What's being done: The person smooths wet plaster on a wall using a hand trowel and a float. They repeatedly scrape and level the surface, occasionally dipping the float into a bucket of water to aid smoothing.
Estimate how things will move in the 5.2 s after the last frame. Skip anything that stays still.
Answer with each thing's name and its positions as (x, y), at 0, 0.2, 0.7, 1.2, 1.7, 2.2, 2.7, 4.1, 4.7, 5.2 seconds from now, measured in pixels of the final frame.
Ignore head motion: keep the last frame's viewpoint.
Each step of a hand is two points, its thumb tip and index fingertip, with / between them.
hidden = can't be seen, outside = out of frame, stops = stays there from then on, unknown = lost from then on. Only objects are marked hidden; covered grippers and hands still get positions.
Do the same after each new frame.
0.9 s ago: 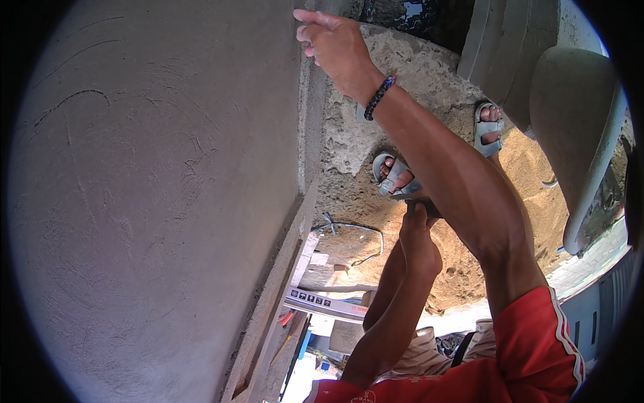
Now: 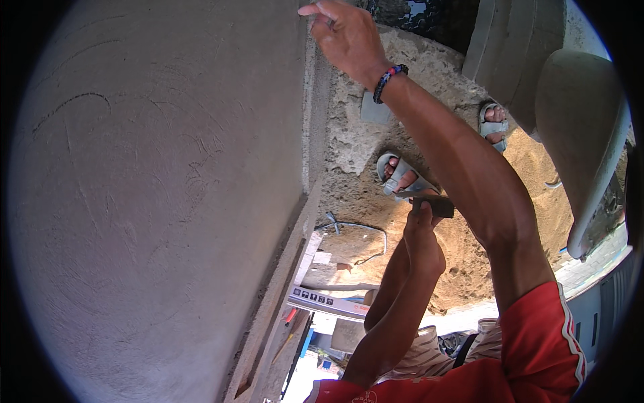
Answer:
rectangular plastering float: (431, 204) (432, 204) (430, 204) (428, 203) (428, 203) (429, 202) (427, 201) hidden (467, 278) (442, 326)
left hand: (426, 203)/(431, 194) (425, 202)/(431, 194) (422, 202)/(428, 194) (421, 202)/(422, 185) (420, 202)/(423, 186) (419, 202)/(421, 189) (416, 200)/(420, 187) (408, 202)/(411, 188) (456, 293)/(458, 258) (427, 335)/(434, 306)
right hand: (321, 16)/(310, 10) (321, 15)/(311, 9) (322, 15)/(313, 15) (310, 41)/(303, 26) (309, 38)/(304, 21) (311, 5)/(314, 13) (305, 7)/(313, 12) (410, 225)/(426, 218) unknown

